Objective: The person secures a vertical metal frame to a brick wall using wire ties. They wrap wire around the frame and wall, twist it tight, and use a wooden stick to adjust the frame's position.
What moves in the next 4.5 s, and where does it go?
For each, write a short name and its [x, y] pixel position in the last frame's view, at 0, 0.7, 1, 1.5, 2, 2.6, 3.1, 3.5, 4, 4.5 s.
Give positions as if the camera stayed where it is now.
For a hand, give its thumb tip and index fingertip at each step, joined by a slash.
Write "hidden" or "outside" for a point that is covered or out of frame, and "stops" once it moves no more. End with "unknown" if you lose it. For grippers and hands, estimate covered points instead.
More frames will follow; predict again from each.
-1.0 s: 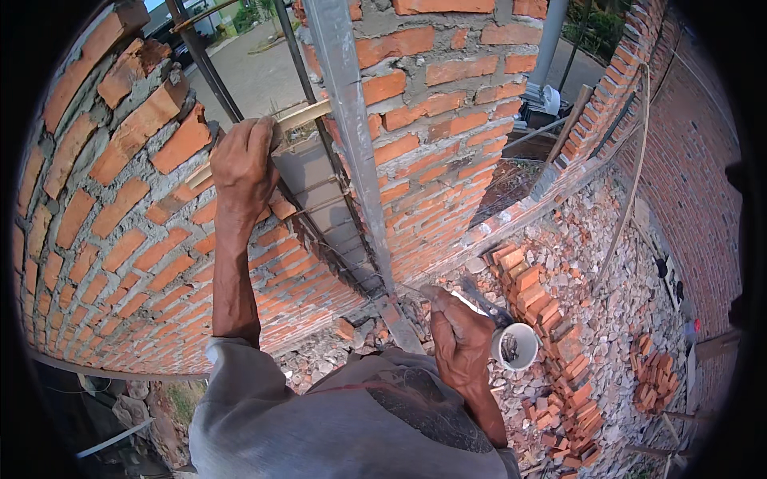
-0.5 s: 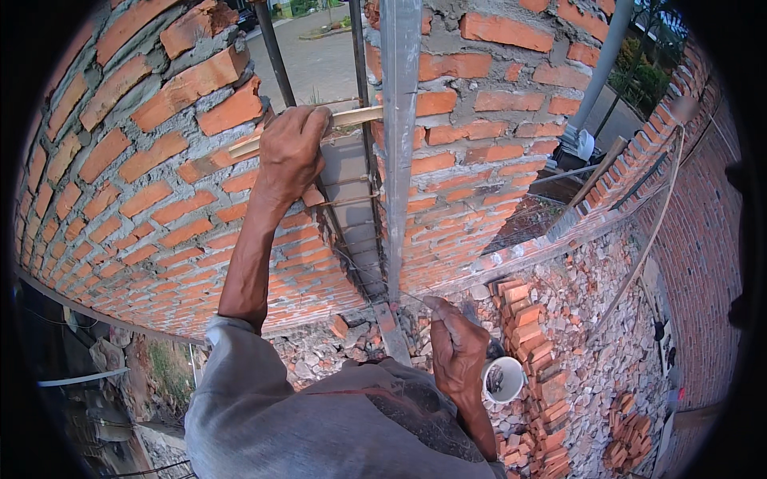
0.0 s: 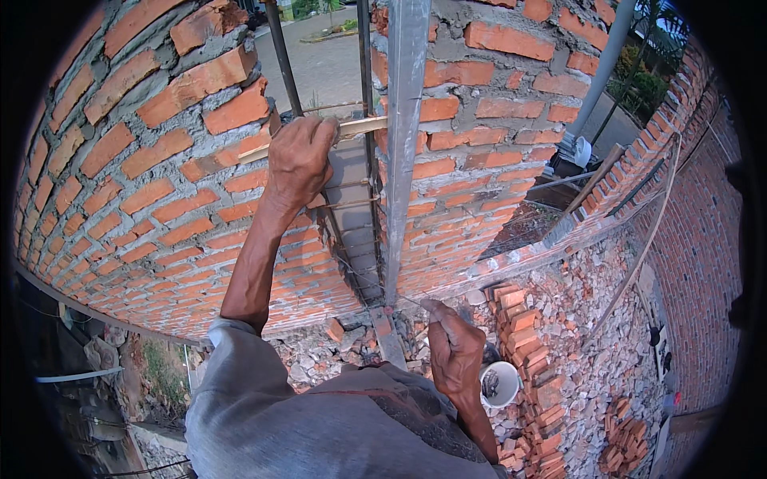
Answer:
right hand: [434, 320]/[430, 305] [431, 329]/[430, 311] [440, 356]/[442, 342] [464, 370]/[465, 363] [459, 369]/[462, 363] [460, 368]/[457, 361] [464, 374]/[466, 368] [469, 383]/[466, 370] [467, 378]/[465, 369] [463, 376]/[464, 373]

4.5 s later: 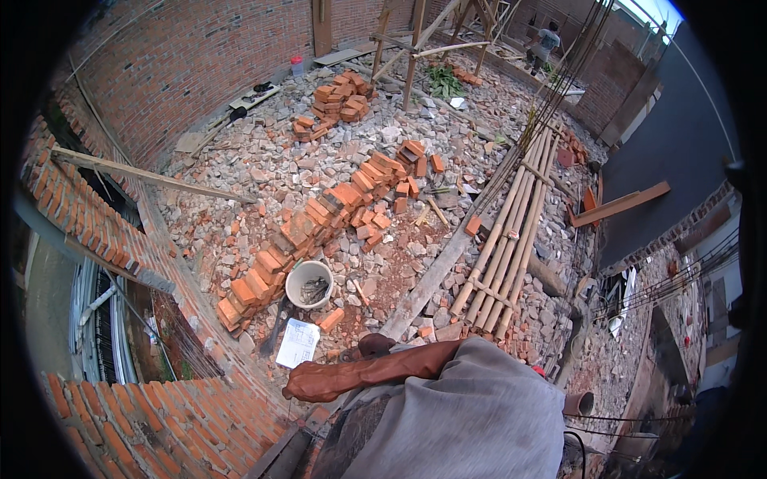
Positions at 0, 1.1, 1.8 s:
right hand: [294, 399]/[293, 395] [298, 396]/[294, 398] outside

